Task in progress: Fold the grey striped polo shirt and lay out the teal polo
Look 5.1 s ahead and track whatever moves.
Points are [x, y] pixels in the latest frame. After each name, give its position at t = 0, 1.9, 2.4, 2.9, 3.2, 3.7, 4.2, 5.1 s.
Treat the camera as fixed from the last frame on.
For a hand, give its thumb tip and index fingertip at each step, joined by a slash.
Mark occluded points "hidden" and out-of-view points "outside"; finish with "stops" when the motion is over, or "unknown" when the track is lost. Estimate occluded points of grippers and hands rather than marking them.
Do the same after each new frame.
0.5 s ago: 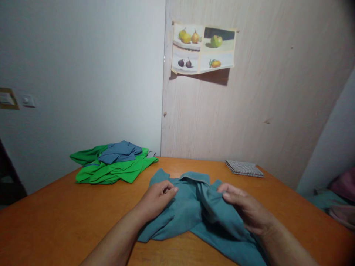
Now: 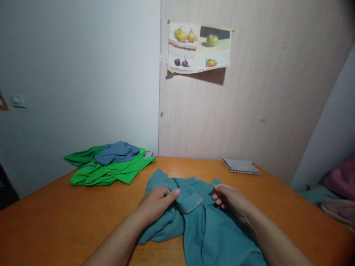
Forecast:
teal polo shirt: [199, 218] [194, 222] [192, 230] [185, 235] [183, 234] [190, 237] [194, 236] [197, 241]
left hand: [177, 193]/[169, 204] [173, 187]/[174, 177] [164, 183]/[161, 174] [172, 190]/[172, 180] [168, 177]/[166, 175] [193, 199]/[186, 199] [189, 204]/[184, 206] [190, 211]/[186, 209]
right hand: [213, 186]/[213, 191] [204, 196]/[206, 198] [251, 175]/[240, 185] [194, 226]/[185, 195] [193, 214]/[195, 219] [199, 202]/[195, 204] [188, 208]/[197, 215] [197, 206]/[197, 213]

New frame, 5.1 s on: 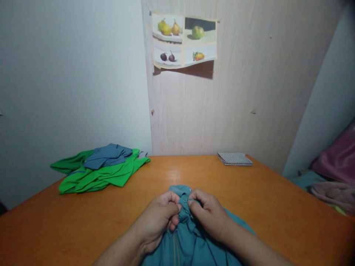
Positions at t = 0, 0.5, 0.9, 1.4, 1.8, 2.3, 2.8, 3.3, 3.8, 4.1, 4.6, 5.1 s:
left hand: [183, 209]/[180, 207] [182, 210]/[178, 206] [186, 210]/[182, 207] [183, 210]/[179, 210] [188, 211]/[185, 210] [185, 208]/[183, 203] [185, 205]/[185, 211] [186, 205]/[186, 208] [187, 211]/[187, 210] [191, 211]/[188, 207] [191, 210]/[188, 202] [192, 217]/[189, 212]
right hand: [191, 203]/[191, 210] [190, 208]/[189, 208] [189, 207]/[190, 208] [188, 211]/[191, 213] [191, 207]/[192, 209] [201, 187]/[204, 192] [190, 205]/[195, 208] [196, 196]/[199, 200] [194, 202]/[195, 206] [194, 201]/[196, 205] [192, 201]/[194, 207] [193, 201]/[195, 210]

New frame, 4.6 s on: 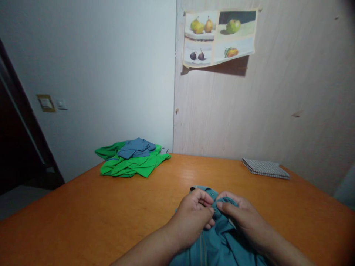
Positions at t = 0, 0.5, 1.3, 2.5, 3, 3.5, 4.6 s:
teal polo shirt: [222, 240] [216, 234] [216, 241] [219, 235] [223, 240] [222, 240] [215, 239]
left hand: [215, 212]/[212, 204] [216, 220]/[212, 214] [209, 217]/[208, 213] [201, 217]/[205, 211] [210, 215]/[210, 211] [212, 210]/[209, 212] [208, 206]/[206, 206]
right hand: [218, 204]/[219, 210] [218, 204]/[219, 213] [217, 221]/[215, 217] [228, 193]/[229, 199] [225, 194]/[228, 201] [225, 191]/[226, 204] [212, 207]/[215, 213]

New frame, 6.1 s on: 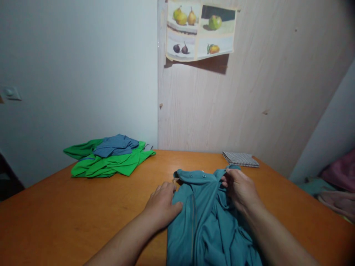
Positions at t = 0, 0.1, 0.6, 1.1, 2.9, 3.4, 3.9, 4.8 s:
teal polo shirt: [208, 222] [210, 222] [200, 215] [186, 215] [178, 183] [195, 186] [189, 202] [198, 193]
left hand: [180, 204]/[178, 196] [186, 206]/[178, 199] [153, 167]/[151, 170] [164, 177]/[159, 172] unknown
right hand: [225, 170]/[226, 174] [225, 169]/[227, 173] [221, 171]/[221, 173] [207, 199]/[207, 196] [214, 187]/[217, 189] [231, 168]/[228, 171] [194, 214]/[190, 183] [194, 131]/[196, 133]

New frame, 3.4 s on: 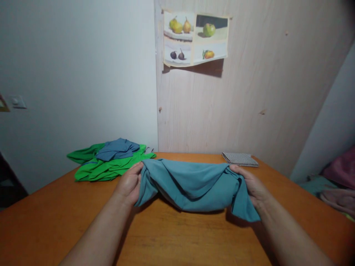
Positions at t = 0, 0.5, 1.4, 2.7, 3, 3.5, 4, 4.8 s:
teal polo shirt: [194, 186] [189, 201] [196, 192] [200, 194] [204, 194] [203, 200] [198, 192] [186, 144]
left hand: [148, 165]/[149, 161] [181, 185]/[179, 185] unknown
right hand: [229, 168]/[226, 171] [193, 212]/[189, 184] [191, 133]/[193, 135] [243, 166]/[245, 170] [244, 167]/[248, 175] [238, 204]/[243, 201] [237, 172]/[240, 176] [278, 98]/[281, 93]

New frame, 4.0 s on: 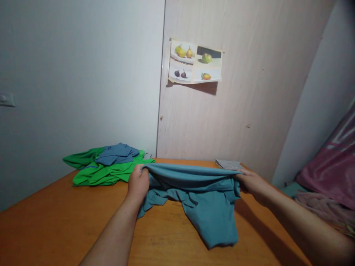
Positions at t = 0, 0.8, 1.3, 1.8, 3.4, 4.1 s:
teal polo shirt: [200, 194] [195, 150] [189, 219] [203, 138] [192, 227] [190, 224]
left hand: [146, 167]/[150, 166] [140, 117]/[140, 115] [149, 169]/[145, 168] [142, 106]/[144, 108] [154, 197]/[149, 198] [127, 183]/[127, 185]
right hand: [232, 176]/[234, 179] [261, 119]/[263, 116] [237, 169]/[238, 168] [286, 114]/[277, 114] [228, 194]/[233, 194] [243, 188]/[243, 190]

